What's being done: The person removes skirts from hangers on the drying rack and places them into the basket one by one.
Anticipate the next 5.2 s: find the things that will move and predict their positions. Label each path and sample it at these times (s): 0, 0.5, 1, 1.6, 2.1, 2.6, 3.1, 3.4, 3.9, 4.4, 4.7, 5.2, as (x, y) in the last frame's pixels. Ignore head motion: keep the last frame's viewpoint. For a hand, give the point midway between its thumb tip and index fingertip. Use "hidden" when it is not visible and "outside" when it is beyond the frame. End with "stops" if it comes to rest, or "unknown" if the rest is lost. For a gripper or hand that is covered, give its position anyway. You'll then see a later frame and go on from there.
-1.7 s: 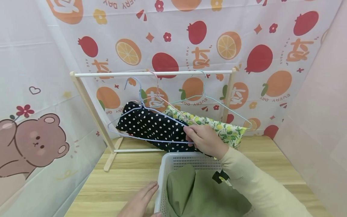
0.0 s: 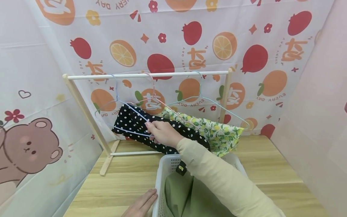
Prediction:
pink wire hanger: (156, 108) (156, 108) (156, 108) (156, 108) (156, 108) (160, 108) (173, 108) (181, 108) (190, 109) (186, 109) stops
black polka dot skirt: (150, 131) (150, 131) (150, 131) (150, 131) (155, 133) (159, 133) (171, 133) (179, 134) (187, 134) (181, 135) (177, 134) (176, 132)
right hand: (138, 129) (146, 139) (164, 137) (172, 121) (161, 112) (166, 111) (180, 111) (188, 110) (198, 110) (181, 103) (175, 99) (174, 99)

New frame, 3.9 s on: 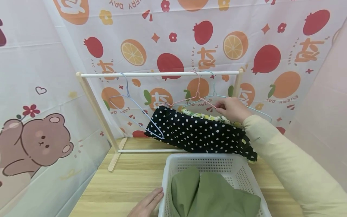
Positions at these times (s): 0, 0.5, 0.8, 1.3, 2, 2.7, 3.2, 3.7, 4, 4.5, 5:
pink wire hanger: (200, 108) (195, 109) (194, 107) (194, 107) (194, 104) (206, 105) (212, 108) (224, 113) (233, 118) (240, 132) (247, 144)
black polka dot skirt: (200, 133) (194, 134) (190, 133) (188, 131) (190, 129) (200, 133) (207, 139) (213, 140) (212, 141) (207, 152) (214, 160)
right hand: (207, 110) (190, 103) (184, 99) (183, 98) (185, 93) (195, 90) (206, 95) (217, 95) (228, 99) (236, 115) (238, 129)

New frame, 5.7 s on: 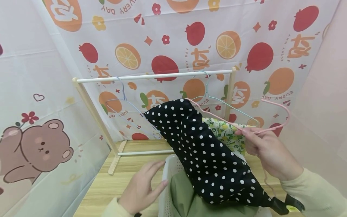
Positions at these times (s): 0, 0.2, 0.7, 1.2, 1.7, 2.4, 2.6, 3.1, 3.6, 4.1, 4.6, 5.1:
pink wire hanger: (240, 146) (240, 148) (235, 149) (235, 148) (236, 148) (236, 147) (237, 146) (241, 143) (246, 141) (237, 147) (224, 147) (223, 148)
black polka dot skirt: (208, 159) (207, 160) (205, 162) (207, 167) (209, 167) (211, 169) (212, 168) (216, 167) (221, 163) (212, 165) (211, 170) (209, 172)
left hand: (158, 171) (161, 148) (160, 115) (166, 125) (168, 134) (180, 152) (180, 159) (180, 170) (186, 169) (168, 158) (164, 151) (164, 159)
right hand: (230, 133) (229, 135) (227, 140) (229, 140) (231, 140) (229, 138) (229, 137) (232, 132) (237, 129) (229, 138) (216, 148) (216, 148)

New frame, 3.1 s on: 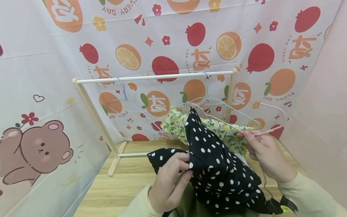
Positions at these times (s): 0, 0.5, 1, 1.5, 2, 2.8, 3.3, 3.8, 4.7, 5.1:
pink wire hanger: (242, 145) (247, 143) (238, 149) (225, 149) (225, 150) (230, 151) (241, 149) (250, 144) (254, 147) (245, 154)
black polka dot skirt: (217, 169) (222, 166) (213, 167) (212, 173) (210, 175) (210, 177) (209, 175) (205, 176) (194, 186) (209, 192)
left hand: (181, 173) (186, 171) (169, 160) (164, 153) (164, 162) (159, 171) (149, 173) (138, 170) (131, 162) (160, 163)
right hand: (233, 134) (239, 131) (231, 140) (218, 150) (217, 150) (222, 147) (229, 141) (237, 136) (244, 136) (237, 146)

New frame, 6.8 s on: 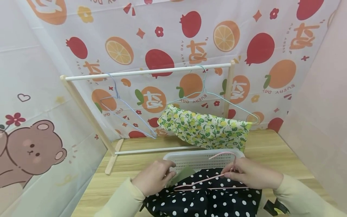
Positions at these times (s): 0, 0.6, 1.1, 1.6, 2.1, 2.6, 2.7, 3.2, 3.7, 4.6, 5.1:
pink wire hanger: (226, 180) (218, 168) (209, 167) (199, 161) (197, 168) (212, 149) (214, 145) (213, 130) (189, 118) (156, 105) (156, 109)
left hand: (167, 171) (175, 174) (161, 178) (151, 175) (149, 178) (148, 194) (153, 204) (161, 212) stops
right hand: (214, 177) (204, 167) (200, 166) (233, 170) (243, 185) (253, 176) (253, 173) (247, 161) (228, 148) (185, 125) (179, 128)

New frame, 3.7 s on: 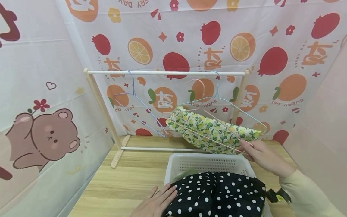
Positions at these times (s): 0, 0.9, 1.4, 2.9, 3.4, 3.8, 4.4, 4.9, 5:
pink wire hanger: (201, 120) (170, 105) (169, 108) (165, 110) stops
right hand: (237, 152) (197, 127) (190, 129) (212, 95) (208, 96) (207, 98) (207, 99) (211, 95) (211, 94)

